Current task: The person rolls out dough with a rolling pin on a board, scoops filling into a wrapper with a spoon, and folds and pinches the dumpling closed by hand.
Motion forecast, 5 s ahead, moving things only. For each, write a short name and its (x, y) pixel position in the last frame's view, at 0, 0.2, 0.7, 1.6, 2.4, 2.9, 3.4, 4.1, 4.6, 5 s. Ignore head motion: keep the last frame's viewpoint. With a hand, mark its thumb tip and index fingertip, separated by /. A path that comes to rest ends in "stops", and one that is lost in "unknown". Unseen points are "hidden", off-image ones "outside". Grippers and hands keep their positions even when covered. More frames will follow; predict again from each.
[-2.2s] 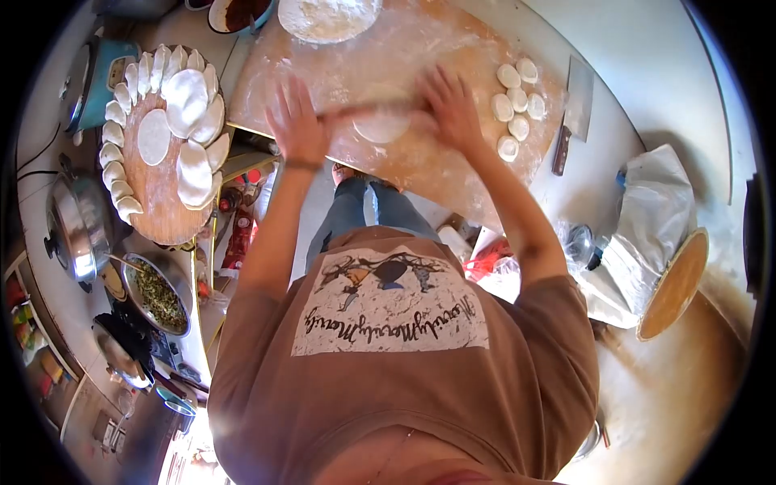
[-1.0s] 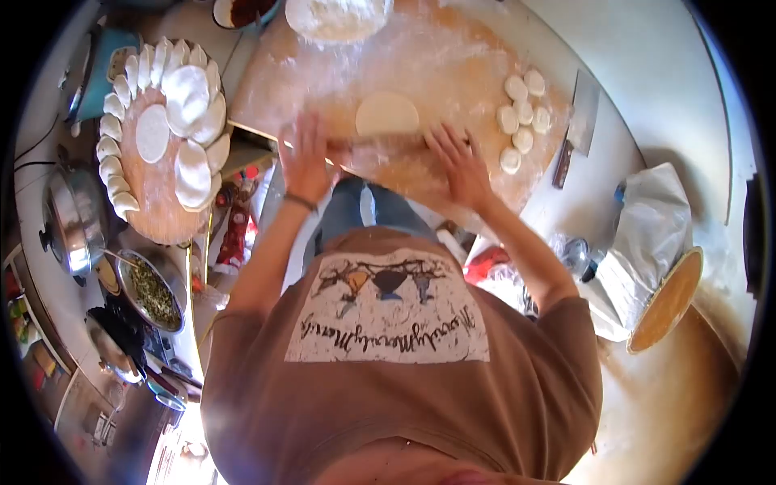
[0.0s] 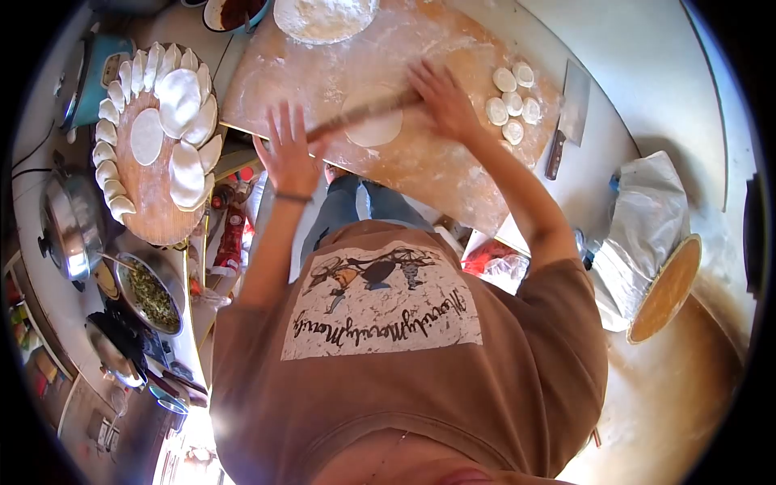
wooden rolling pin: (361, 113) (355, 98) (367, 107) (367, 146) (437, 92) (446, 100) stops
round dumpling wrapper: (373, 118) (373, 118) (373, 118) (373, 118) (373, 118) (373, 118) (369, 112) (194, 279) (157, 335) (169, 350)
metal spoon: hidden hidden hidden hidden hidden hidden hidden (160, 326) (150, 315) (143, 307)
left hand: (323, 137)/(296, 104) (313, 113)/(279, 89) (326, 141)/(301, 103) (330, 167)/(310, 132) (323, 183)/(307, 162) (315, 257)/(309, 244) (258, 285)/(252, 274) (174, 244)/(220, 221) (151, 331)/(150, 309) (164, 358)/(159, 338)
right hand: (408, 114)/(405, 73) (399, 89)/(392, 49) (419, 116)/(416, 78) (419, 174)/(416, 136) (462, 144)/(476, 130) (380, 111)/(404, 86) (380, 103)/(403, 101) (198, 256)/(197, 236) (153, 301)/(151, 295) (169, 302)/(165, 290)

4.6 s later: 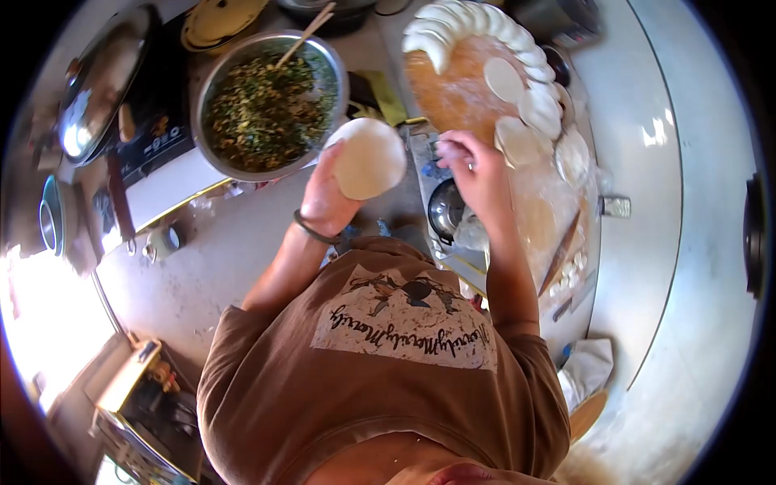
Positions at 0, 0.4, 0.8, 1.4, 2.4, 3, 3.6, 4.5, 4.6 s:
round dumpling wrapper: (365, 159) (237, 179) (215, 150) (203, 119) (215, 113) (256, 93) (255, 90) (228, 118) (234, 119)
metal spoon: (322, 123) (303, 104) (288, 90) (286, 111) (287, 113) (258, 77) (258, 87) (291, 102) (287, 91)
left hand: (338, 139)/(374, 129) (206, 175)/(234, 148) (182, 150)/(209, 125) (176, 113)/(197, 102) (189, 102)/(218, 87) (231, 82)/(256, 70) (229, 81)/(257, 66) (204, 104)/(231, 91) (212, 106)/(237, 93)
right hand: (442, 147)/(442, 140) (309, 143)/(322, 130) (319, 100)/(320, 101) (300, 112)/(295, 116) (296, 117)/(291, 120) (284, 105)/(266, 80) (288, 114)/(266, 91) (306, 103)/(302, 100) (306, 97)/(301, 92)

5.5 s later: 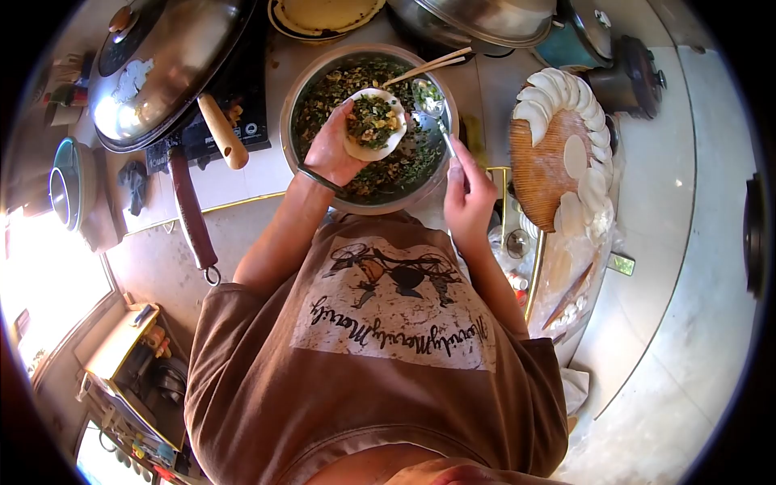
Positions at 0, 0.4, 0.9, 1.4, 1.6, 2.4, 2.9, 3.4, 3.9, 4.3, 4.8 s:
round dumpling wrapper: (372, 124) (366, 136) (383, 150) (384, 149) (385, 155) (385, 134) (381, 141) (385, 139) (382, 145) (387, 144) (386, 151)
metal spoon: (441, 126) (415, 183) hidden hidden hidden hidden hidden hidden hidden hidden hidden
left hand: (350, 100)/(385, 97) (346, 110)/(384, 106) (377, 136)/(399, 131) (396, 148)/(407, 135) (409, 187)/(404, 134) (379, 149)/(394, 107) (383, 152)/(394, 116) (393, 147)/(399, 113) (390, 152)/(401, 122) (393, 155)/(403, 117) (397, 166)/(408, 127)
right hand: (453, 163)/(453, 137) (425, 172)/(423, 159) (415, 173)/(409, 162) (400, 153)/(404, 146) (399, 152)/(404, 147) (420, 149)/(429, 133) (420, 150)/(429, 137) (424, 149)/(426, 140) (415, 150)/(422, 137) (415, 155)/(428, 137) (415, 162)/(424, 144)

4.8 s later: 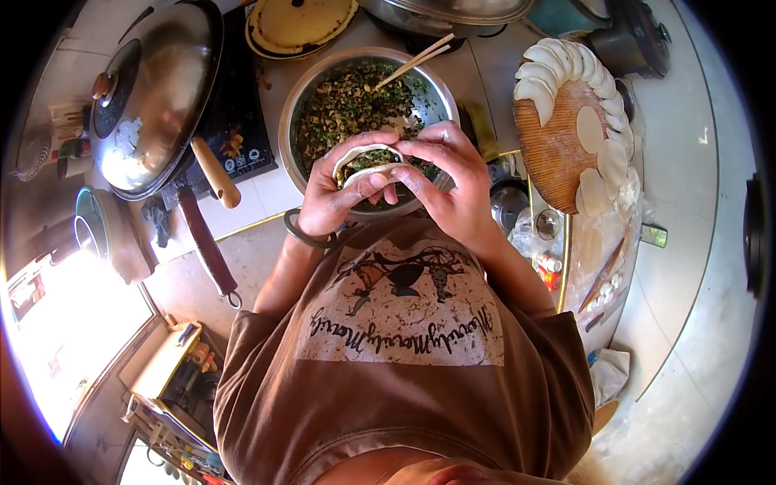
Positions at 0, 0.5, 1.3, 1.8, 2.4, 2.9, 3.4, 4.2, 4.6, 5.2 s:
round dumpling wrapper: (370, 166) (373, 170) (376, 183) (381, 181) (384, 180) (394, 177) (386, 158) (388, 166) (396, 170) (397, 177)
left hand: (383, 180)/(390, 136) (388, 183)/(392, 127) (397, 203)/(399, 154) (396, 207)/(400, 149) (396, 203)/(401, 152) (403, 223)/(405, 113) (415, 180)/(410, 122) (419, 193)/(415, 135) (428, 202)/(424, 149) (422, 208)/(415, 154)
right hand: (401, 172)/(406, 153) (399, 173)/(401, 144) (397, 177)/(400, 164) (404, 177)/(407, 164) (401, 185)/(403, 159) (433, 173)/(440, 165) (405, 182)/(403, 147) (418, 172)/(423, 156) (431, 174)/(436, 152) (419, 183)/(423, 156)

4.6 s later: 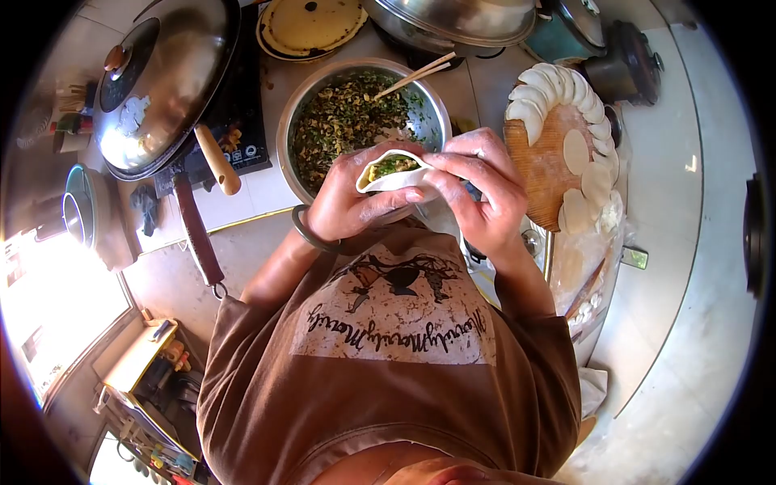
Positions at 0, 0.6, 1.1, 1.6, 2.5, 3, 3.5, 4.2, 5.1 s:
round dumpling wrapper: (394, 171) (393, 179) (390, 182) (396, 177) (402, 183) (405, 190) (403, 203) (405, 212) (410, 199)
left hand: (422, 204)/(421, 155) (414, 211)/(410, 161) (407, 205)/(406, 161) (413, 201)/(415, 157) (412, 208)/(405, 163) (412, 213)/(404, 168) (414, 222)/(405, 186) (415, 223)/(405, 200) (410, 207)/(412, 184)
right hand: (426, 177)/(433, 156) (414, 186)/(420, 161) (401, 193)/(398, 172) (410, 187)/(412, 171) (416, 179)/(415, 160) (415, 180)/(412, 170) (410, 184)/(405, 172) (405, 178)/(402, 176) (403, 164)/(400, 159)

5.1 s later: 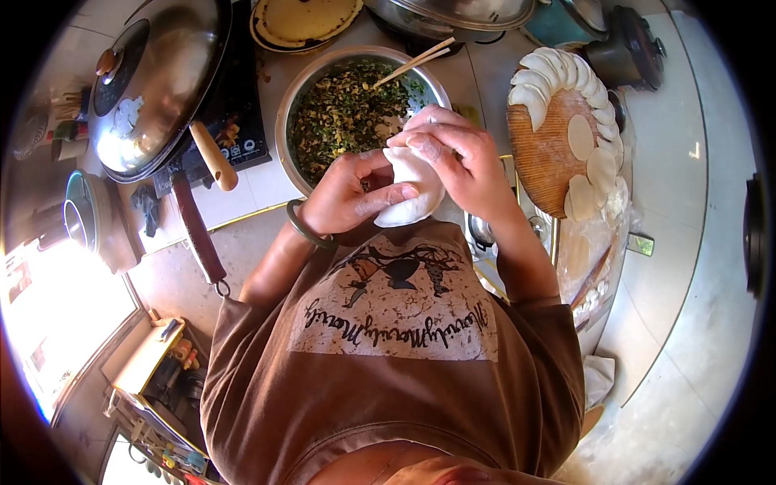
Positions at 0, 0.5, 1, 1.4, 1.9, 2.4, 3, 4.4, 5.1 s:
round dumpling wrapper: (413, 187) (410, 178) (405, 169) (401, 163) (400, 156) (398, 148) (393, 142) (383, 132) (415, 155)
left hand: (414, 195)/(415, 172) (408, 192)/(408, 154) (409, 187)/(400, 148) (409, 182)/(397, 139) (408, 177)/(394, 128) (405, 171)/(387, 121) (400, 162)/(380, 116) (382, 150)/(362, 109) (433, 179)/(417, 104)
right hand: (404, 152)/(401, 146) (410, 141)/(407, 133) (416, 143)/(415, 135) (422, 145)/(420, 139) (425, 141)/(424, 134) (426, 136)/(427, 128) (431, 136)/(430, 130) (428, 154)/(429, 148) (414, 166)/(418, 112)

